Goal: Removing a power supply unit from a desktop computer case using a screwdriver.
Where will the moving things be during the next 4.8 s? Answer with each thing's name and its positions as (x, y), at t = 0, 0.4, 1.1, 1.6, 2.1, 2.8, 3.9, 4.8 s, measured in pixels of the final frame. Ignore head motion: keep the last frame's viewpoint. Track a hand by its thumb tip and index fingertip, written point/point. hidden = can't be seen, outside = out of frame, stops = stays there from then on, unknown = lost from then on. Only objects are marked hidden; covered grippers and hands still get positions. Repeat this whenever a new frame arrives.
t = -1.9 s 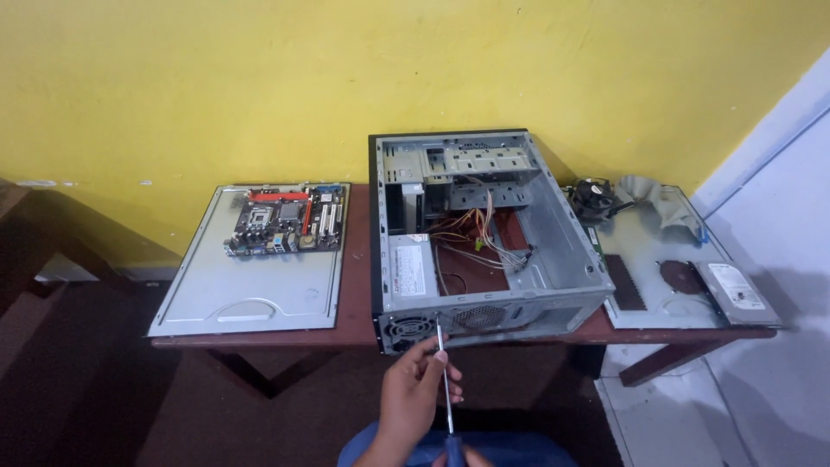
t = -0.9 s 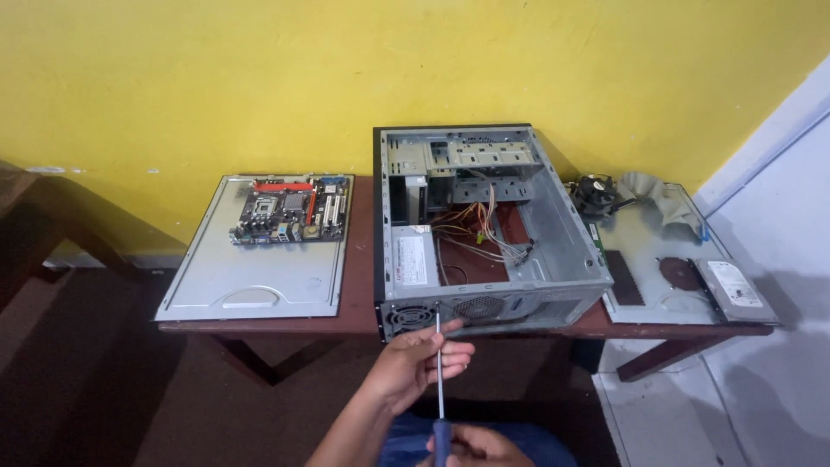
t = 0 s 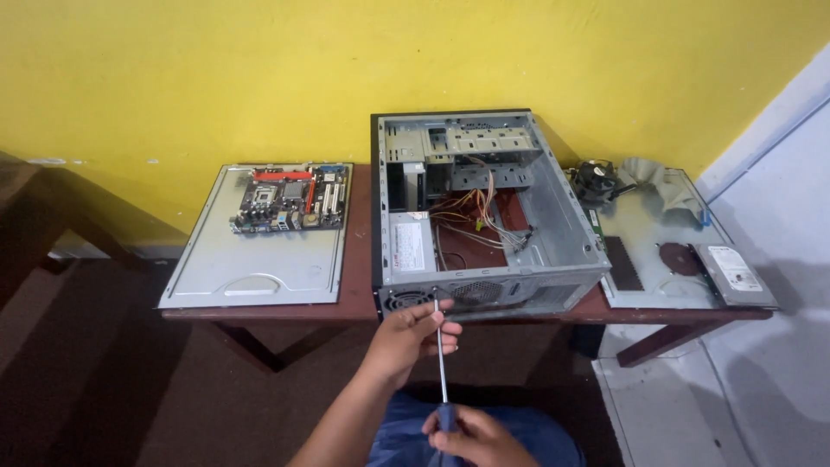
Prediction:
blue-handled screwdriver: (444, 389) (443, 389) (443, 390) (433, 394) (461, 408) (468, 409) (448, 398) (450, 398)
left hand: (441, 314)/(452, 302) (432, 310)/(444, 295) (428, 292)/(448, 295) (431, 294)/(447, 295) (422, 298)/(436, 298) (325, 288)/(313, 293) (442, 336)/(442, 320) (442, 331)/(448, 323)
right hand: (434, 439)/(425, 432) (438, 451)/(425, 430) (437, 450)/(427, 432) (437, 444)/(414, 428) outside/(461, 463) (461, 449)/(473, 457) (438, 438)/(462, 446) (452, 435)/(431, 425)

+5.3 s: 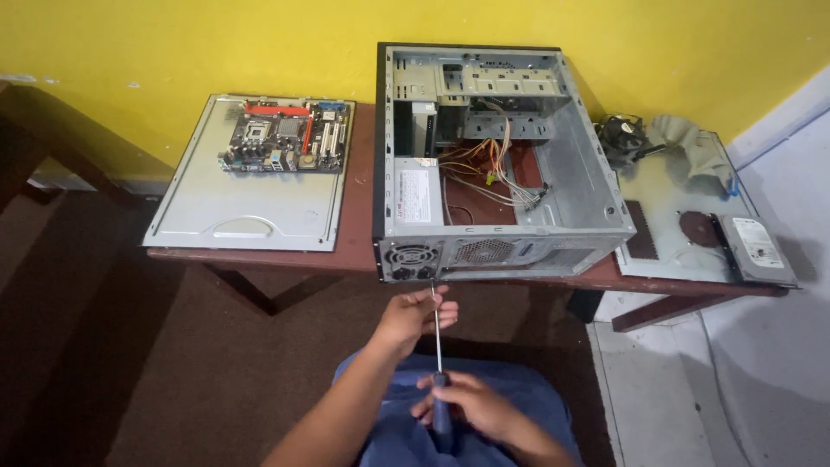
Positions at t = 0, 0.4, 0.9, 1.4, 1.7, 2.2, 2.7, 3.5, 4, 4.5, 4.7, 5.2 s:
blue-handled screwdriver: (438, 363) (437, 364) (437, 366) (441, 366) (445, 366) (439, 364) (432, 365) (441, 368) (511, 379) (504, 391) (468, 371) (407, 352)
left hand: (440, 296)/(449, 289) (443, 296)/(447, 293) (436, 295)/(449, 282) (443, 294)/(442, 291) (436, 290)/(443, 289) (436, 279)/(442, 289) (431, 279)/(444, 283) (430, 281)/(446, 286) (390, 299)/(399, 316) (318, 241)/(308, 246) (317, 238)/(300, 244) (394, 272)/(405, 271)
right hand: (431, 390)/(416, 386) (420, 402)/(432, 391) (428, 401)/(421, 378) (442, 410)/(417, 392) (424, 401)/(430, 404) (419, 415)/(426, 406) (431, 398)/(423, 398) (417, 400)/(432, 400) (493, 411)/(497, 406) (490, 420)/(496, 421) (446, 400)/(462, 415) (385, 373)/(405, 389)

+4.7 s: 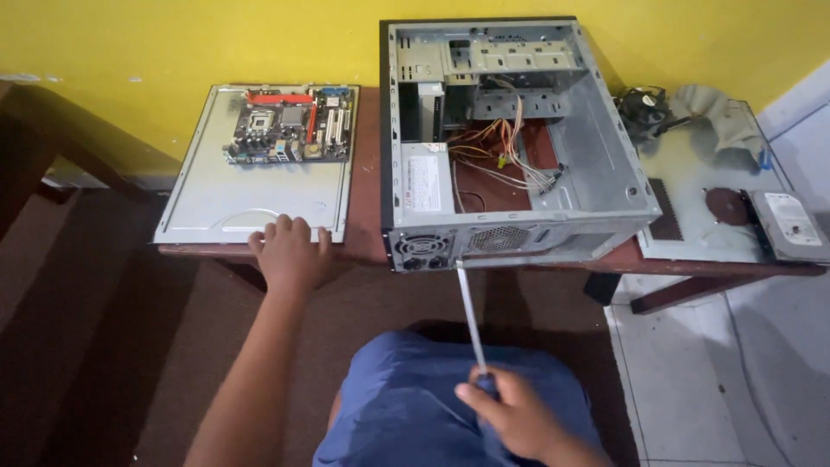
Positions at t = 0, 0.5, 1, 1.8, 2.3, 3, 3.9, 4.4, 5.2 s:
blue-handled screwdriver: (480, 361) (417, 343) (416, 344) (414, 353) (405, 355) (402, 354) (408, 357) (411, 357) (403, 356)
left hand: (323, 230)/(307, 236) (401, 263)/(412, 262) (402, 265)/(414, 264) (402, 258)/(420, 263) (411, 271)/(424, 256) (405, 260)/(426, 250) stops
right hand: (459, 390)/(476, 404) (396, 365)/(417, 380) (395, 366)/(412, 381) (424, 393)/(394, 393) (411, 399)/(383, 383) (409, 401)/(389, 386) (407, 409)/(395, 398) (424, 406)/(384, 392) (394, 413)/(396, 394)

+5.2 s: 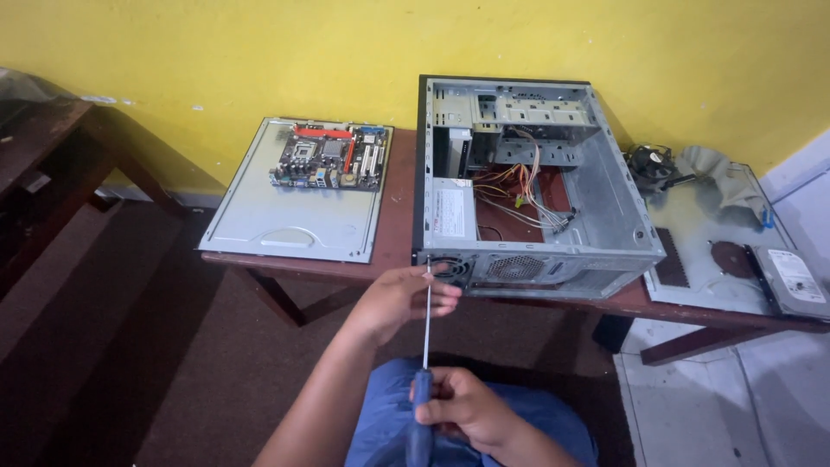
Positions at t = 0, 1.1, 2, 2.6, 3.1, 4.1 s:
blue-handled screwdriver: (425, 363) (426, 363) (426, 365) (423, 366) (465, 383) (389, 372)
left hand: (434, 274)/(449, 269) (433, 271)/(445, 267) (428, 262)/(445, 265) (425, 257)/(444, 273) (342, 257)/(343, 272) (403, 359)/(431, 379)
right hand: (414, 415)/(416, 399) (433, 418)/(401, 402) (414, 410)/(414, 396) (422, 398)/(411, 399) (465, 437)/(459, 415) (439, 395)/(421, 380)

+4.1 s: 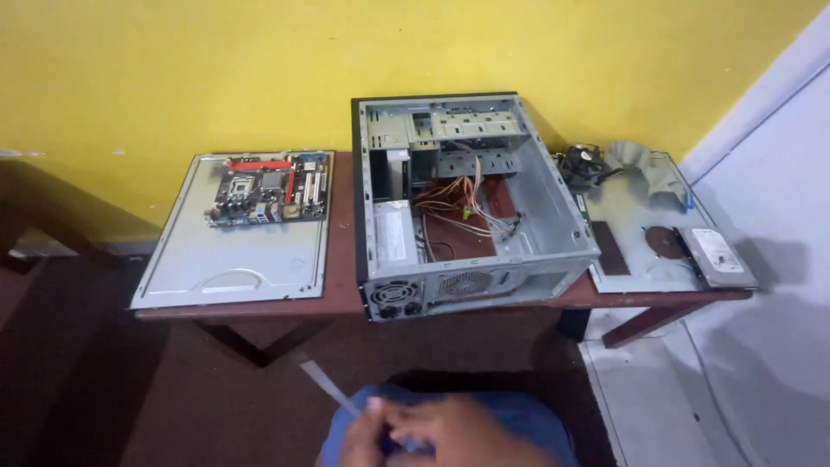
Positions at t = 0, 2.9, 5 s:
blue-handled screwdriver: (359, 415) (280, 429) hidden
gray power supply unit: (394, 253) (496, 190) outside
left hand: (374, 397)/(405, 413) (299, 418)/(319, 445) unknown
right hand: (412, 434)/(392, 420) (552, 183)/(535, 125) outside

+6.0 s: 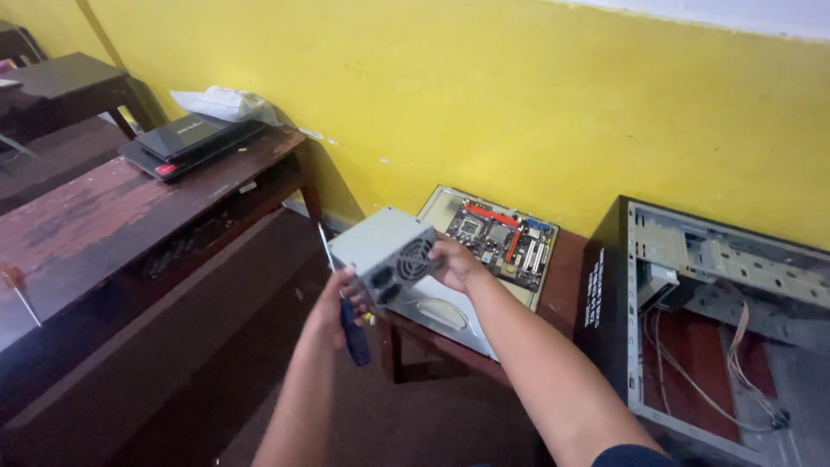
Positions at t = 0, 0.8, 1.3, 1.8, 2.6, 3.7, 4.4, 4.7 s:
blue-handled screwdriver: (341, 293) (396, 314) (490, 412) outside outside outside outside (654, 444)
gray power supply unit: (384, 256) (421, 271) (456, 284) stops
open desktop computer case: (713, 331) (713, 331) (713, 331) (713, 331) (705, 359) (690, 344) (697, 339) (762, 341)
left hand: (355, 266)/(349, 291) (429, 293)/(406, 301) (507, 404)/(520, 406) outside (668, 445)/(628, 411) (721, 302)/(691, 312) (777, 300)/outside (827, 343)/outside
right hand: (427, 256)/(415, 233) outside outside outside outside outside outside (611, 448)/(609, 465)

